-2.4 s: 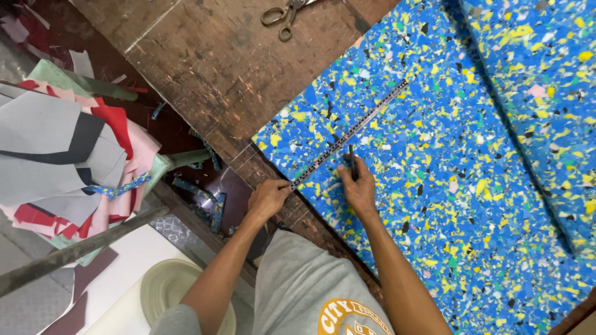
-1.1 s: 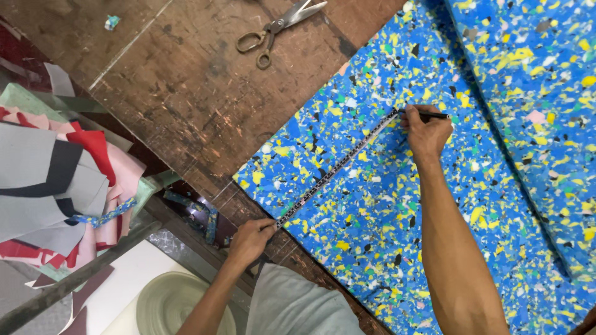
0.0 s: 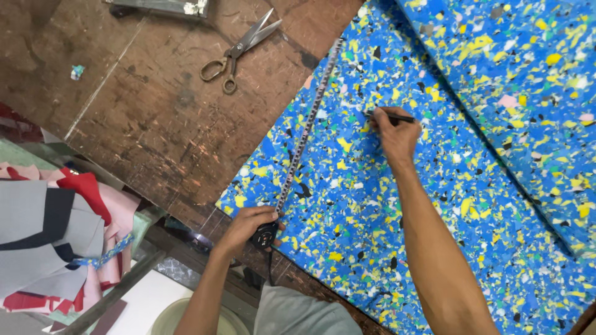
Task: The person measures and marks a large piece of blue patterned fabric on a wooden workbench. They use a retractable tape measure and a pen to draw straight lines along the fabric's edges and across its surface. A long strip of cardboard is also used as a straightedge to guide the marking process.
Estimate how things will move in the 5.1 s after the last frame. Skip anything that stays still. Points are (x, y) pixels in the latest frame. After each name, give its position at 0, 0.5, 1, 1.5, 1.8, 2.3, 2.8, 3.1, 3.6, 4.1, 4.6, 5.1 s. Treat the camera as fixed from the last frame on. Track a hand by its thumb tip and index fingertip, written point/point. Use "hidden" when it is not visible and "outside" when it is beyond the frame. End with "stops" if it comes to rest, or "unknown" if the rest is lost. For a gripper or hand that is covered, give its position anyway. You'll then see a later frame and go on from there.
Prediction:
black retractable tape measure: (264, 234) (263, 236) (263, 236) (261, 233) (260, 234) (274, 247) outside outside outside outside outside outside
black pen: (391, 116) (393, 122) (407, 132) (399, 124) (403, 135) (473, 294) outside outside outside (486, 332) (499, 230) (499, 227)
left hand: (273, 214)/(279, 213) (273, 214)/(281, 215) (272, 213)/(279, 215) (270, 211)/(277, 214) (270, 210)/(277, 212) (288, 230)/(289, 233) (367, 326)/(364, 326) (366, 325)/(359, 318) (366, 327)/(360, 321) (369, 330)/(361, 322) (364, 328)/(355, 319) (352, 333)/(346, 325)
right hand: (379, 112)/(379, 113) (379, 115)/(379, 116) (390, 122)/(389, 123) (386, 117)/(385, 119) (390, 126)/(389, 128) (469, 284)/(471, 276) outside/(481, 334) outside/(471, 330) (465, 334)/(468, 326) (483, 323)/(484, 313) (492, 223)/(485, 222) (491, 223)/(486, 220)

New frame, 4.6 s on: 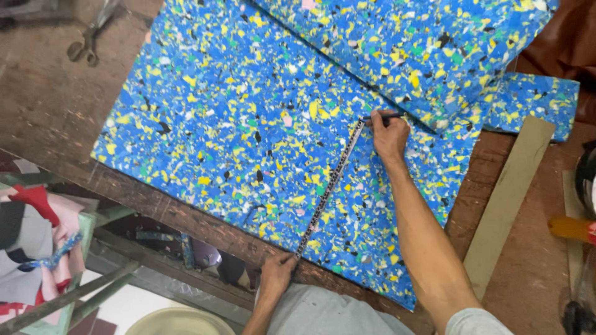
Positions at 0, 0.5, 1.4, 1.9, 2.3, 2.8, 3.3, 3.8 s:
black retractable tape measure: (288, 269) (272, 283) (252, 276) (346, 271) (481, 270) (464, 257) hidden hidden
black pen: (386, 116) (387, 115) (395, 114) (501, 274) (487, 316) (451, 261) (413, 201) (372, 137)
long cardboard strip: (503, 214) (503, 214) (503, 214) (503, 214) (513, 264) (550, 244) (549, 175) (319, 146)
left hand: (295, 257)/(291, 254) (277, 260)/(277, 258) (250, 254)/(255, 254) (352, 267)/(344, 258) (466, 272)/(485, 252) (475, 273)/(481, 265) (382, 283)/(386, 271) (231, 208)/(228, 197)
right hand: (374, 111)/(373, 115) (375, 112)/(374, 114) (383, 111)/(381, 114) (480, 268)/(498, 272) (453, 303)/(484, 320) (459, 256)/(475, 251) (447, 225)/(463, 223) (355, 143)/(371, 141)

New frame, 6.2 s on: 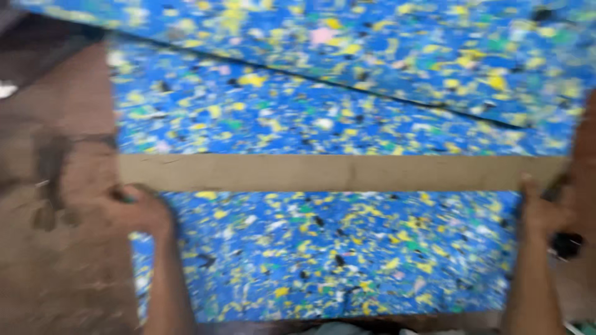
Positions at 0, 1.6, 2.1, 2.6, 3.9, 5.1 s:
black pen: (553, 189) hidden (562, 173) (572, 183) (145, 131) hidden
long cardboard strip: (345, 173) (347, 164) (344, 164) (338, 162) (333, 154) (333, 154)
left hand: (123, 185)/(112, 187) (122, 177)/(116, 180) (134, 182)/(128, 181) (167, 168)/(126, 169) (216, 157)/(152, 145) (229, 162)/(160, 149)

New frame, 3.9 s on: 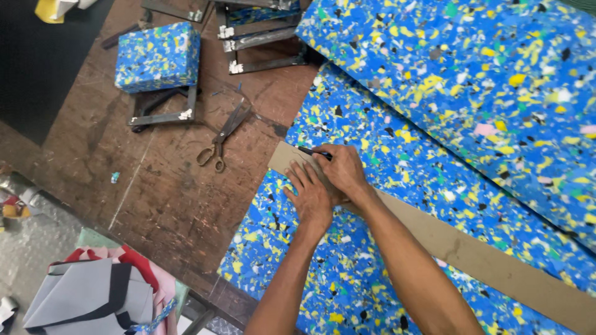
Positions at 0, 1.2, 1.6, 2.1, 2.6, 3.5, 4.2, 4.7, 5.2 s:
black pen: (315, 153) hidden (266, 128) (293, 150) (308, 151) outside (583, 285) outside outside
left hand: (342, 196)/(303, 163) (348, 205)/(304, 169) (323, 196)/(304, 170) (321, 190)/(299, 164) (329, 196)/(294, 164) (344, 192)/(305, 157) (517, 319)/(526, 279) (525, 324)/(536, 285) (521, 320)/(536, 281)
right hand: (317, 156)/(316, 150) (460, 227)/(463, 226) (263, 135)/(263, 126) (297, 151)/(297, 146) (310, 152)/(309, 148) outside (583, 288)/(582, 281) outside outside

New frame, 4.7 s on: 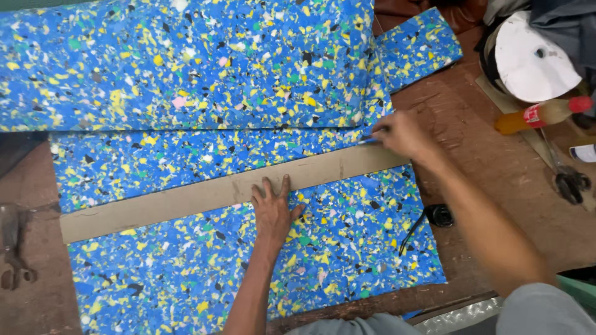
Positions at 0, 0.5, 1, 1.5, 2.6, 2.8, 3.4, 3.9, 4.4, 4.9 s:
black pen: (374, 136) (417, 130) (376, 125) (476, 213) (417, 304) outside outside outside outside (431, 328)
long cardboard strip: (237, 189) (237, 189) (237, 189) (247, 203) (371, 299) (376, 315) (365, 312) (397, 305) stops
left hand: (303, 205)/(286, 176) (299, 204)/(283, 173) (287, 201)/(281, 171) (277, 221)/(279, 181) (376, 314)/(389, 286) (362, 310)/(367, 280) (342, 290)/(344, 264) (380, 224)/(381, 195) (380, 223)/(385, 176) (375, 221)/(378, 173)
right hand: (379, 135)/(376, 130) (416, 128)/(416, 122) (372, 130)/(375, 124) (468, 194)/(468, 191) (407, 310)/(406, 297) outside outside outside outside (419, 320)/(427, 301)

